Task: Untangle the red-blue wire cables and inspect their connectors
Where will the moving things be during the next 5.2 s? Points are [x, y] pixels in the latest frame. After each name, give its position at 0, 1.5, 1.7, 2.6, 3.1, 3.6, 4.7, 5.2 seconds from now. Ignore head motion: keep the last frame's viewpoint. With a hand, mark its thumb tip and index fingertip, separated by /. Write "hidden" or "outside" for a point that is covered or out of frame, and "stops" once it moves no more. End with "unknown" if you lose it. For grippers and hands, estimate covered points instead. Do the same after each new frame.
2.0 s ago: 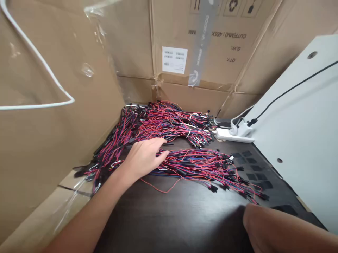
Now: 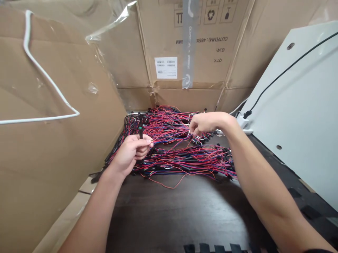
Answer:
red-blue wire cable with black connectors: [163, 143] [159, 132] [173, 150] [179, 190] [164, 194] [169, 190] [182, 189] [181, 188]
left hand: [154, 142]/[150, 146] [134, 132]/[138, 123] [148, 150]/[159, 144] [217, 185]/[220, 186] [218, 188]/[218, 193] [220, 190]/[219, 195] [214, 189]/[216, 193] [214, 186]/[217, 188]
right hand: [196, 135]/[194, 137] [194, 120]/[194, 120] [210, 137]/[211, 139] [226, 190]/[222, 183] outside outside [244, 187]/[249, 166] [235, 186]/[233, 168]

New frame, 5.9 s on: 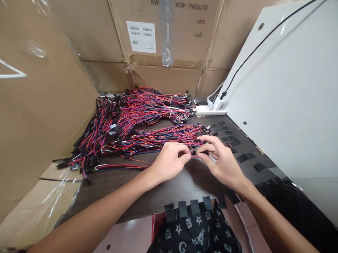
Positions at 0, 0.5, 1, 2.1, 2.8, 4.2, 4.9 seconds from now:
right hand: [200, 154]/[196, 140] [197, 154]/[192, 141] [197, 155]/[191, 139] [199, 158]/[187, 138] [201, 158]/[192, 135] [200, 158]/[189, 137] [198, 161]/[185, 139]

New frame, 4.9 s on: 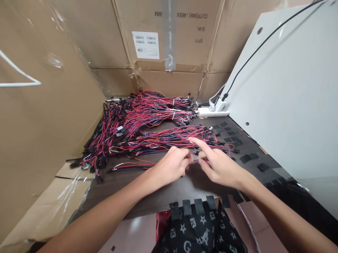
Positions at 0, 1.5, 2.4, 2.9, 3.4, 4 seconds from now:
red-blue wire cable with black connectors: [163, 165] [153, 162] [161, 161] [165, 161] [162, 162] [158, 163]
left hand: [190, 160]/[191, 166] [178, 158]/[181, 163] unknown
right hand: [202, 160]/[188, 139] [191, 156]/[178, 141] [135, 188]/[83, 167] unknown

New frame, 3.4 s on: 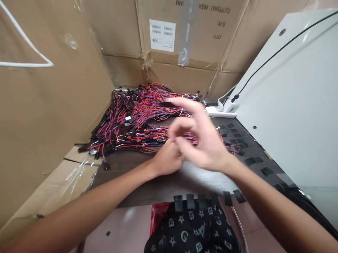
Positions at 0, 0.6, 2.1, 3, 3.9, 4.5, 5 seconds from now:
small black tape strip: [165, 104] hidden hidden [198, 154] [198, 152] [195, 151] [195, 152]
right hand: [180, 144]/[162, 107] [203, 157]/[196, 136] [206, 160]/[198, 141] [199, 157]/[197, 157] [197, 156]/[196, 155] [197, 155]/[191, 146] [199, 151]/[196, 156]

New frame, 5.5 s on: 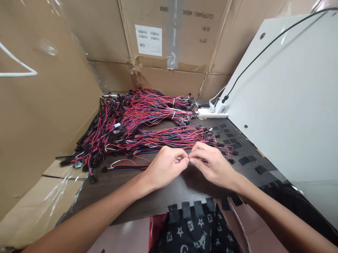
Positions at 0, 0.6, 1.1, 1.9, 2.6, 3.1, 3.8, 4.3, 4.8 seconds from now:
red-blue wire cable with black connectors: [156, 165] [160, 173] [156, 169] [161, 164] [158, 176] [165, 169] [164, 165] [167, 159] [177, 157]
left hand: [186, 160]/[187, 168] [192, 160]/[188, 164] [186, 161]/[187, 167] [186, 167]/[191, 171] [192, 168]/[191, 172] [190, 167]/[195, 166] [189, 165]/[193, 169] [183, 161]/[182, 167] [173, 159]/[182, 156]
right hand: [193, 158]/[190, 164] [193, 159]/[193, 164] [189, 158]/[194, 163] [193, 161]/[192, 159] [195, 166]/[193, 170] [193, 166]/[199, 170] [197, 165]/[196, 169] [212, 158]/[208, 164] [225, 161]/[221, 165]

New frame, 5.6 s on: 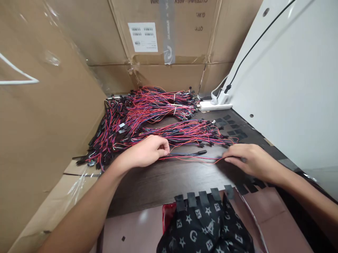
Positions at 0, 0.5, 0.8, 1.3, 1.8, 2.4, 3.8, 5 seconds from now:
red-blue wire cable with black connectors: [177, 157] [182, 159] [183, 160] [183, 157] [177, 147] [179, 156] [186, 150] [185, 157]
left hand: [166, 152]/[166, 157] [176, 156]/[175, 161] [175, 156]/[174, 161] [169, 153]/[170, 158] [161, 128]/[156, 125] [167, 145]/[166, 143] [176, 149]/[178, 150] [173, 154]/[174, 161]
right hand: [226, 157]/[223, 161] [227, 155]/[223, 160] [226, 155]/[223, 160] [226, 156]/[223, 160] [232, 157]/[228, 162] [229, 154]/[226, 159] [236, 148]/[233, 152] [233, 153]/[230, 157]

